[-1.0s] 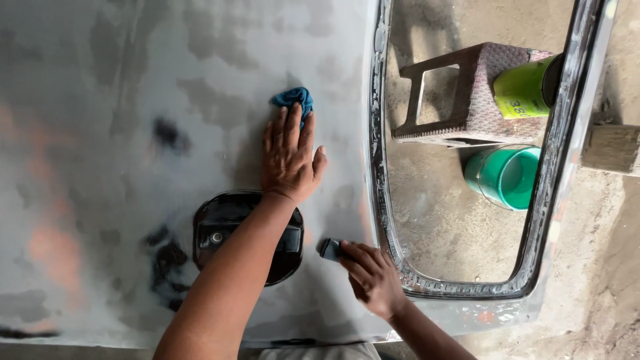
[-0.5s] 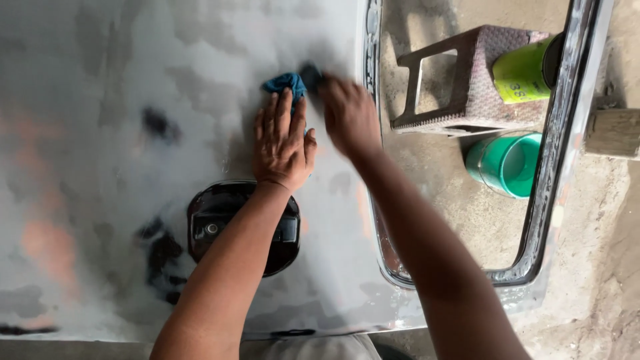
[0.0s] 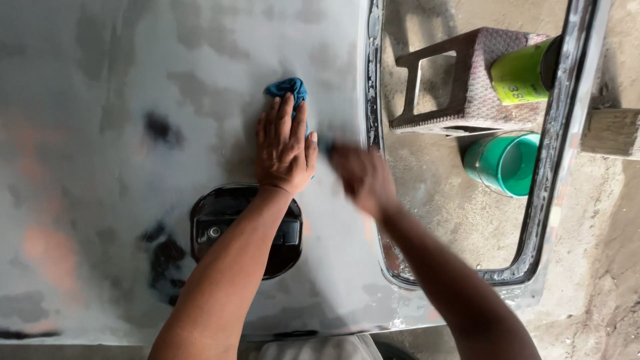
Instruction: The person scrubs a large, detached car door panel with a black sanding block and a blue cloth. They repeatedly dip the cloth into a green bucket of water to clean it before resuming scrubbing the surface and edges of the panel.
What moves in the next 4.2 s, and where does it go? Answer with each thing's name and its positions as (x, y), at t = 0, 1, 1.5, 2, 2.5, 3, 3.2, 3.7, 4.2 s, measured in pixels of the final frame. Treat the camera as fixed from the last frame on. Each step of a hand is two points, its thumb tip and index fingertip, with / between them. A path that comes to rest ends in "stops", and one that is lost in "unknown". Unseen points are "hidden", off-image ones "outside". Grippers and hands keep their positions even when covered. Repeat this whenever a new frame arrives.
blue cloth: (291, 91) (215, 92) stops
black sanding block: (329, 149) (304, 68) (307, 196) (301, 213) (334, 29) (307, 148) (322, 43) (319, 199) (301, 126)
left hand: (313, 135)/(300, 102) (235, 132)/(226, 101) (239, 132)/(226, 99) (238, 133)/(226, 101) (238, 133)/(227, 101) (244, 130)/(229, 98) (249, 131)/(229, 100) stops
right hand: (347, 169)/(329, 155) (304, 93)/(308, 77) (329, 207)/(308, 198) (323, 235)/(304, 216) (342, 48)/(338, 33) (332, 167)/(313, 156) (325, 67)/(325, 46) (345, 213)/(322, 203) (319, 150)/(303, 133)

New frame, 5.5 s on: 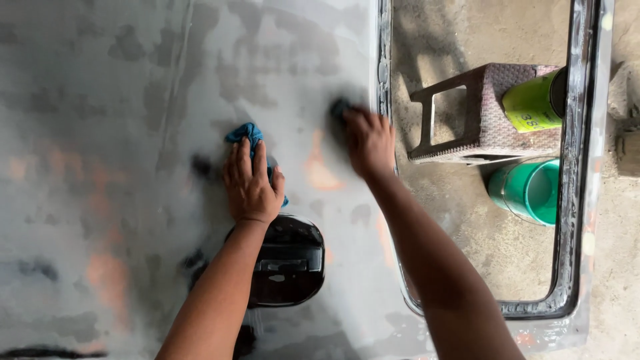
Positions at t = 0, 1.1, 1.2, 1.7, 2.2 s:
blue cloth: (251, 137) (337, 267) (336, 286) (300, 305) (355, 302)
black sanding block: (341, 110) (380, 284) (393, 304) (356, 311) (428, 315)
left hand: (278, 167)/(260, 141) (339, 303)/(358, 284) (334, 318)/(356, 304) (310, 350)/(325, 322) (380, 320)/(390, 304)
right hand: (347, 128)/(348, 113) (378, 301)/(382, 283) (388, 322)/(394, 304) (363, 337)/(362, 310) (432, 348)/(427, 323)

